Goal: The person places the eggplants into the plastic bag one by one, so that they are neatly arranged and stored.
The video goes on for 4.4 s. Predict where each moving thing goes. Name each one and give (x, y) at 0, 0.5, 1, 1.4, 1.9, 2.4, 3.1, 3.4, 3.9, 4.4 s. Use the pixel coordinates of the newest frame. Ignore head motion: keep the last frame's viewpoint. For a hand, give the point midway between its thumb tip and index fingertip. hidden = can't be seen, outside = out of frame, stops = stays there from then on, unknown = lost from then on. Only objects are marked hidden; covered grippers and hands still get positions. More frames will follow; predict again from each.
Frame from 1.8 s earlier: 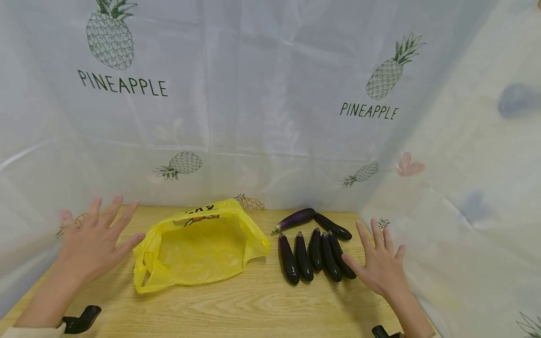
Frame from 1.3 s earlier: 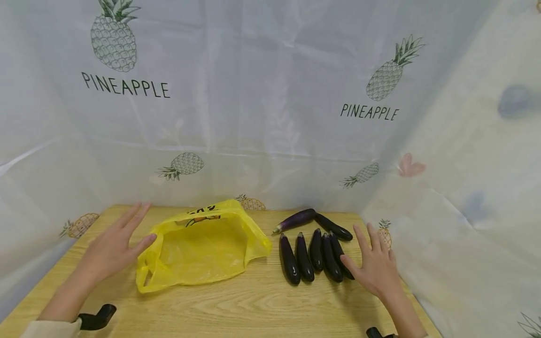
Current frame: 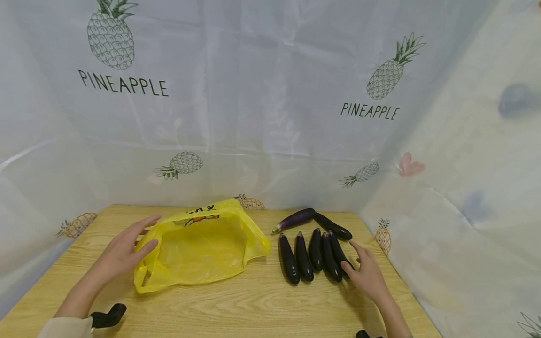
yellow plastic bag: (202, 245) (204, 245) (206, 245) (208, 244) (207, 242) (206, 242) (207, 241) (207, 241) stops
dark purple eggplant: (340, 255) (340, 255) (340, 255) (340, 255) (340, 255) (339, 255) (339, 248) (331, 241) (311, 236) (285, 235)
right hand: (350, 256) (347, 259) (345, 259) (347, 261) (346, 264) (347, 266) (350, 262) (343, 253) (323, 248) (297, 248)

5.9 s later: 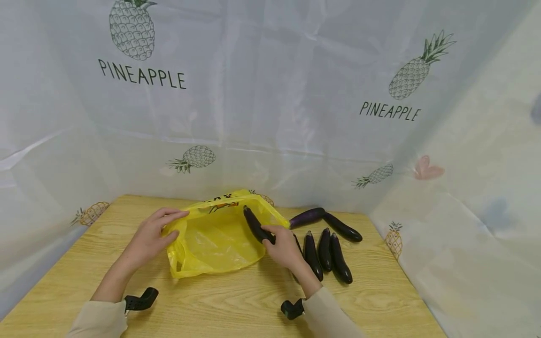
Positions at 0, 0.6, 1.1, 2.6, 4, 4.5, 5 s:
right hand: (261, 235) (258, 236) (258, 238) (264, 234) (339, 257) (341, 267) (347, 270)

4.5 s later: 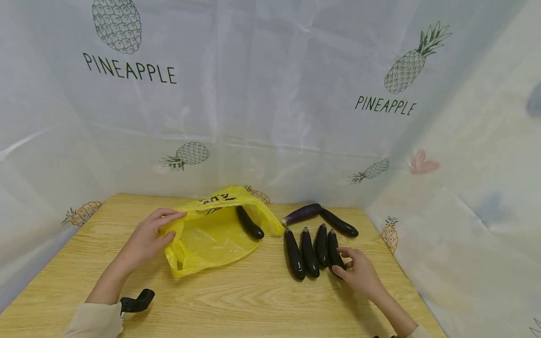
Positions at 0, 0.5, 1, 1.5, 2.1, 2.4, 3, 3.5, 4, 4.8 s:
dark purple eggplant: (335, 253) (336, 253) (336, 243) (298, 237) (257, 230) (252, 228) (246, 227) stops
right hand: (337, 263) (343, 265) (344, 258) (309, 251) (266, 242) (259, 239) (252, 236) stops

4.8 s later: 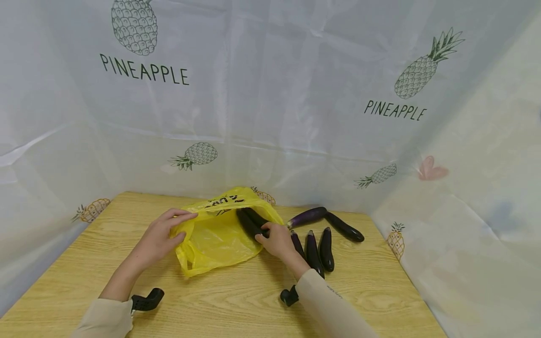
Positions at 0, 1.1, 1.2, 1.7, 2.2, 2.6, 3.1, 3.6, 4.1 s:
right hand: (258, 235) (256, 233) (257, 233) (260, 235) (277, 227) (306, 234) (329, 249) (332, 256) (331, 258)

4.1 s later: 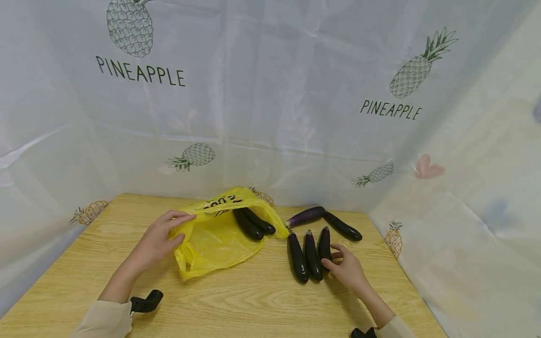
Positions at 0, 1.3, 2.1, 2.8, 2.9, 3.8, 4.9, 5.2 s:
dark purple eggplant: (325, 248) (326, 243) (284, 233) (254, 235) (251, 234) (242, 236) (236, 228) (236, 227)
right hand: (329, 257) (334, 254) (294, 246) (262, 247) (260, 246) (248, 245) (243, 239) (243, 237)

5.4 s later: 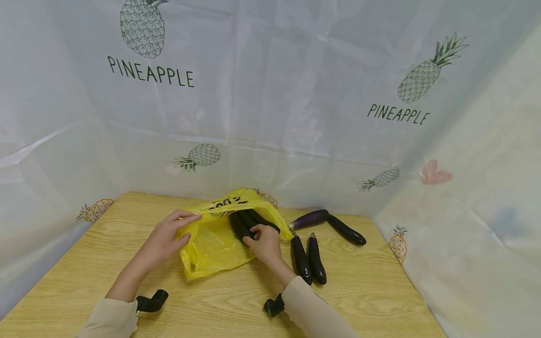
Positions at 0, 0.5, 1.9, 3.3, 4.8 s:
right hand: (246, 238) (248, 237) (303, 249) (318, 271) (326, 265)

